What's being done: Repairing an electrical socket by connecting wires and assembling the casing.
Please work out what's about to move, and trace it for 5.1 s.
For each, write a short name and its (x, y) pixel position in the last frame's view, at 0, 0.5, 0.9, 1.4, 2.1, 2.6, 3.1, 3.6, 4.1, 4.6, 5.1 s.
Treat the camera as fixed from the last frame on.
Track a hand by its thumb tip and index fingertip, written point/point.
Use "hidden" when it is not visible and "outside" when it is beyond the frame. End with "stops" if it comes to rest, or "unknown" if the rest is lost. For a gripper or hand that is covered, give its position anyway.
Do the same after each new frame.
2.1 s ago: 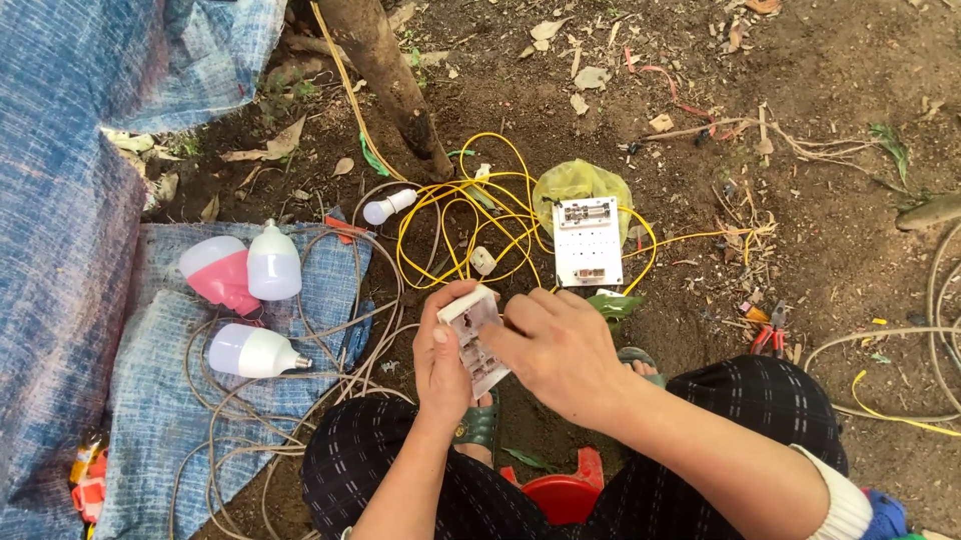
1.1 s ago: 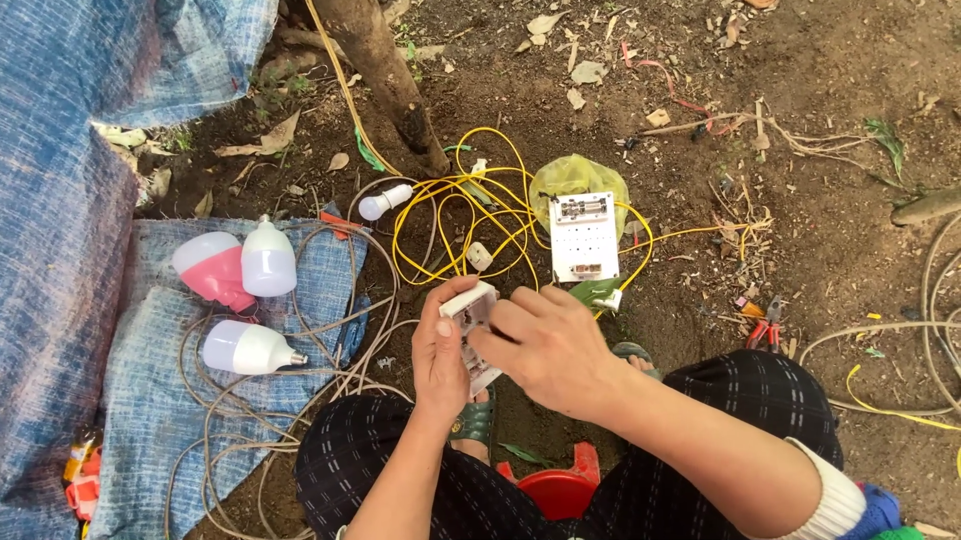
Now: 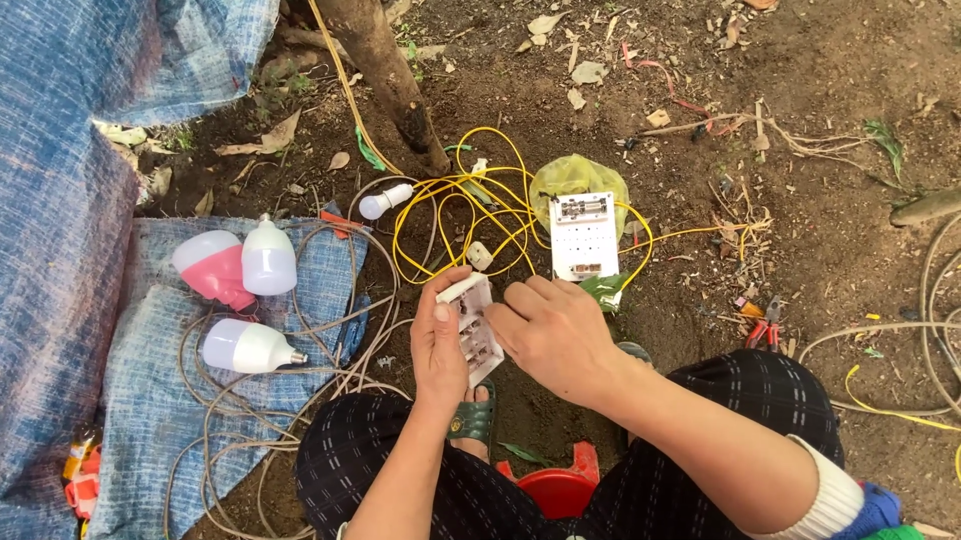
white socket casing: (473, 328) (464, 326) (441, 319) (436, 322) (459, 324) (460, 324) (449, 328) (444, 320) (438, 319) stops
thin twig with green leaves: (604, 288) (604, 305) (498, 312) (486, 347) (609, 328) (608, 325) (600, 342) (601, 332) (599, 315) (578, 325) (592, 329)
left hand: (437, 302)/(469, 271) (427, 302)/(456, 268) (379, 301)/(423, 265) (374, 312)/(410, 274) (422, 308)/(447, 270) (430, 321)/(448, 277) (411, 337)/(429, 283) (390, 311)/(419, 275) (377, 305)/(413, 269) (377, 314)/(413, 274) (372, 319)/(407, 274)
right hand: (493, 310)/(506, 323) (491, 324)/(498, 335) (515, 306)/(496, 303) (502, 330)/(487, 333) (499, 335)/(493, 338) (502, 342)/(508, 353) (497, 342)/(492, 348) (491, 340)/(481, 345) (488, 342)/(487, 346) (470, 372)/(479, 377) (475, 360)/(473, 364)

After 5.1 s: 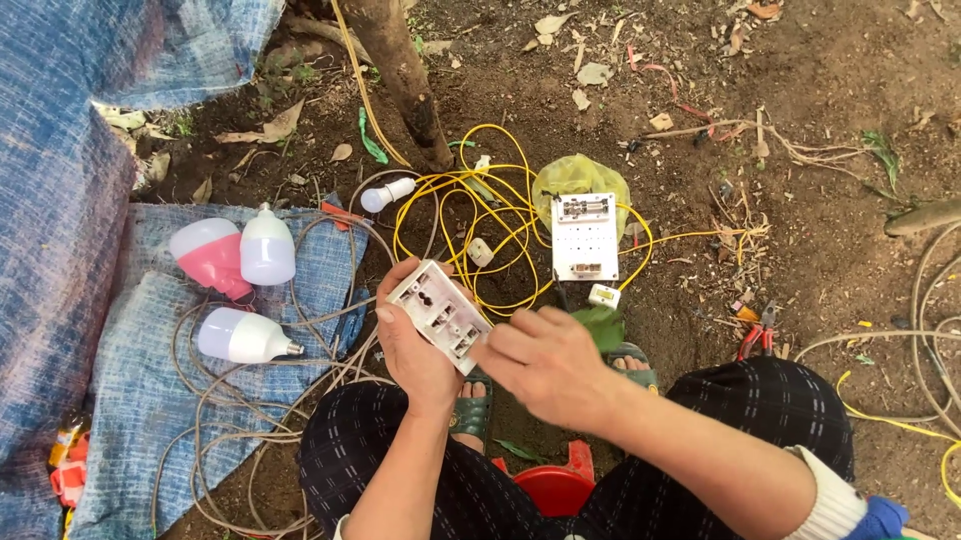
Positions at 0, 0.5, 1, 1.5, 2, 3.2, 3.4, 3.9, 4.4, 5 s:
white socket casing: (441, 315) (443, 315) (445, 315) (447, 314) (442, 318) (446, 325) (436, 319) (447, 321) (459, 428) (437, 356)
thin twig with green leaves: (599, 326) (611, 311) (613, 318) (605, 314) (482, 334) (557, 419) (477, 342) (474, 369) (553, 313) (501, 364)
left hand: (379, 309)/(414, 266) (384, 308)/(417, 267) (386, 310)/(419, 267) (384, 308)/(417, 267) (376, 306)/(410, 268) (405, 348)/(421, 289) (379, 341)/(405, 284) (398, 345)/(423, 286) (411, 405)/(426, 369) (385, 360)/(419, 303)
right hand: (481, 353)/(479, 357) (490, 330)/(499, 336) (490, 334)/(496, 338) (491, 335)/(497, 342) (496, 330)/(489, 329) (483, 345)/(477, 343) (491, 339)/(485, 336) (484, 364)/(484, 363) (567, 316)/(571, 318) (512, 365)/(514, 363)

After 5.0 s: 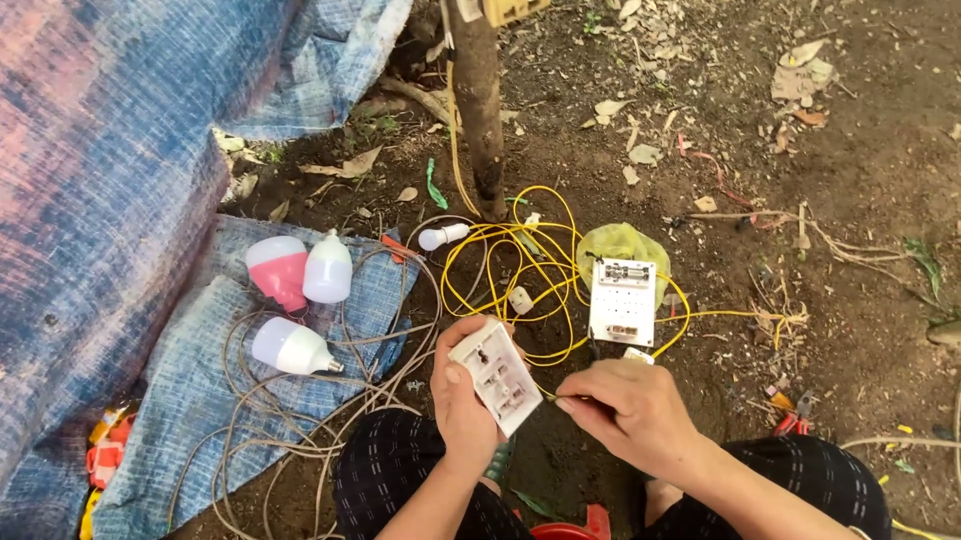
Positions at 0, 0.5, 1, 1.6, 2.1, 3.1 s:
white socket casing: (497, 376) (495, 370) (495, 369) (489, 370) (496, 372) (482, 406)
thin twig with green leaves: (550, 396) (590, 391) (631, 386) (496, 403) (613, 377) (562, 418)
left hand: (455, 371)/(484, 329) (451, 371)/(486, 332) (454, 382)/(485, 337) (446, 393)/(470, 345) (453, 391)/(477, 346) (403, 445)/(441, 369)
right hand: (560, 398)/(561, 397) (554, 400)/(547, 395) (525, 406)/(534, 418) (504, 408)/(502, 407) (511, 391)/(529, 409) (576, 420)/(570, 410)

